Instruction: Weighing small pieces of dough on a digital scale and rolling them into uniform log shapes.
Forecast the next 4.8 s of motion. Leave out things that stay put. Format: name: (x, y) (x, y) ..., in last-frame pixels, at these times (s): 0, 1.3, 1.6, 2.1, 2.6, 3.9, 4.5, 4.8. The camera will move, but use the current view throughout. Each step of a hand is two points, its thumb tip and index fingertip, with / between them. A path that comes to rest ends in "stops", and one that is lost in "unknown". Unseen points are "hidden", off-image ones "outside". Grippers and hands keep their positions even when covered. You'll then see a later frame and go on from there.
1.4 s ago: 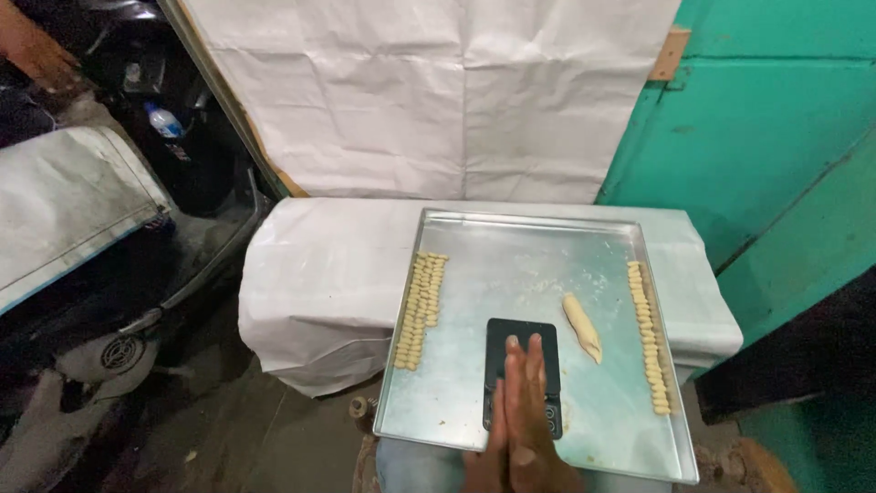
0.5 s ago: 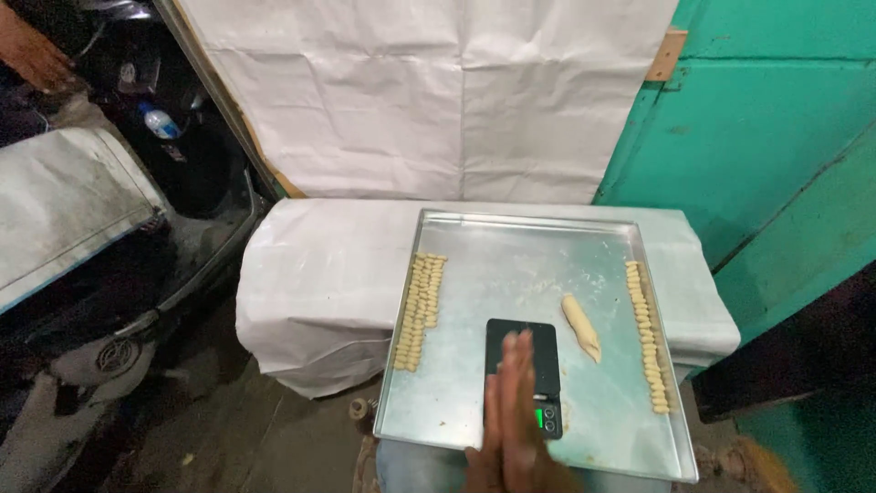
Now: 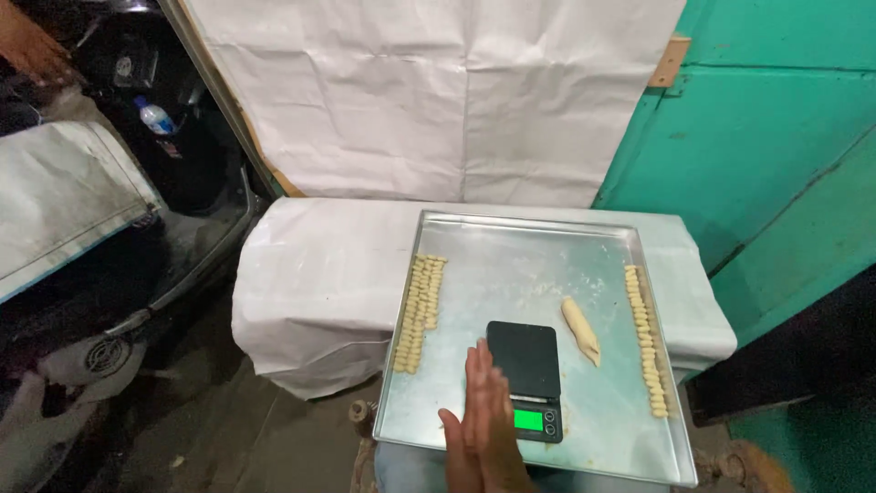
large dough log: (580, 330) (580, 330) (580, 330) (580, 330) (572, 323) hidden (580, 312) (494, 381)
left hand: (457, 412)/(483, 357) (426, 337)/(425, 316) (424, 325)/(423, 315) (436, 343)/(431, 325) (465, 411)/(462, 394) (466, 404)/(466, 391) (465, 413)/(464, 396) (515, 387)/(489, 356)
right hand: (486, 415)/(521, 342) (611, 372)/(600, 361) (606, 368)/(600, 359) (595, 362)/(604, 345) (574, 347)/(589, 326) (546, 307)/(543, 295) (594, 294)/(579, 301) (544, 387)/(507, 360)

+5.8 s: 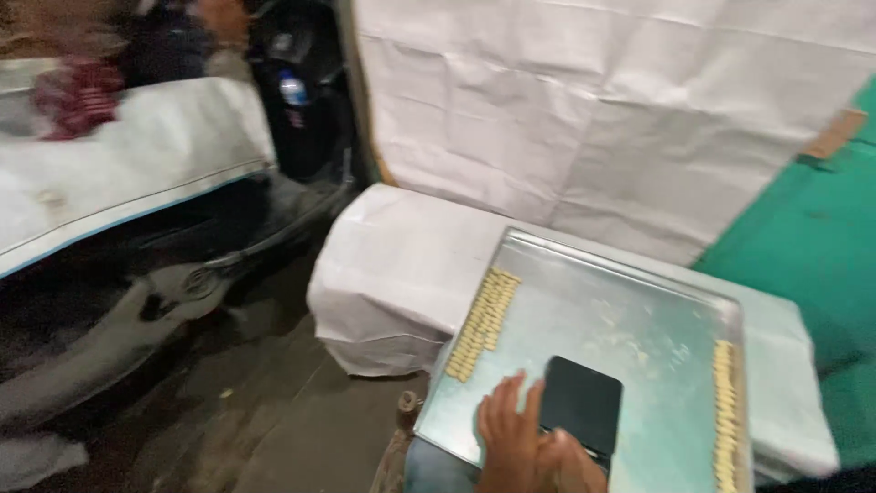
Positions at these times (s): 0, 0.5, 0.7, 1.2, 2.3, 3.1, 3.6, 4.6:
large dough log: hidden hidden hidden (664, 377) hidden (648, 424) (647, 371) (667, 377)
black digital scale: (579, 414) (579, 414) (579, 414) (579, 414) (579, 414) (579, 414) (579, 414) (561, 412)
left hand: (558, 437)/(535, 386) (541, 443)/(525, 410) (543, 444)/(525, 409) (537, 454)/(524, 405) (531, 455)/(522, 402) (531, 449)/(520, 403) (532, 454)/(523, 409) (534, 443)/(519, 404)
right hand: (559, 440)/(542, 454) (662, 401)/(671, 389) (655, 382)/(673, 362) (662, 329)/(693, 312) (655, 349)/(682, 326) (648, 433)/(654, 402) (652, 334)/(680, 313) (673, 411)/(686, 380)

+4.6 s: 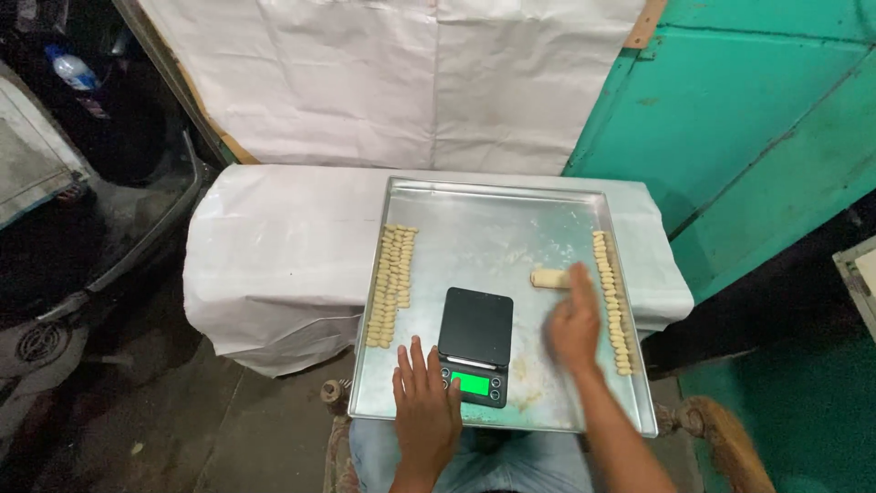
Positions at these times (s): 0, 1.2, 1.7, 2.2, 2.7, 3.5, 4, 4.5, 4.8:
large dough log: (552, 278) (558, 301) (565, 303) (565, 303) (565, 303) (570, 299) (568, 298) (573, 303) (573, 303)
small dough piece: hidden hidden (565, 342) (484, 333) (481, 332) (585, 337) (584, 323) (524, 365) (487, 392)
left hand: (457, 382)/(434, 352) (458, 379)/(433, 349) (456, 381)/(437, 350) (453, 382)/(446, 359) (452, 382)/(444, 358) (450, 384)/(450, 368) (447, 385)/(445, 370) (454, 383)/(453, 370) (476, 397)/(477, 390)
right hand: (564, 304)/(568, 274) (575, 335)/(570, 324) (569, 349)/(565, 339) (508, 328)/(505, 322) (484, 336)/(483, 328) (566, 334)/(571, 322) (574, 325)/(581, 320) (578, 347)/(576, 341) (494, 407)/(488, 390)

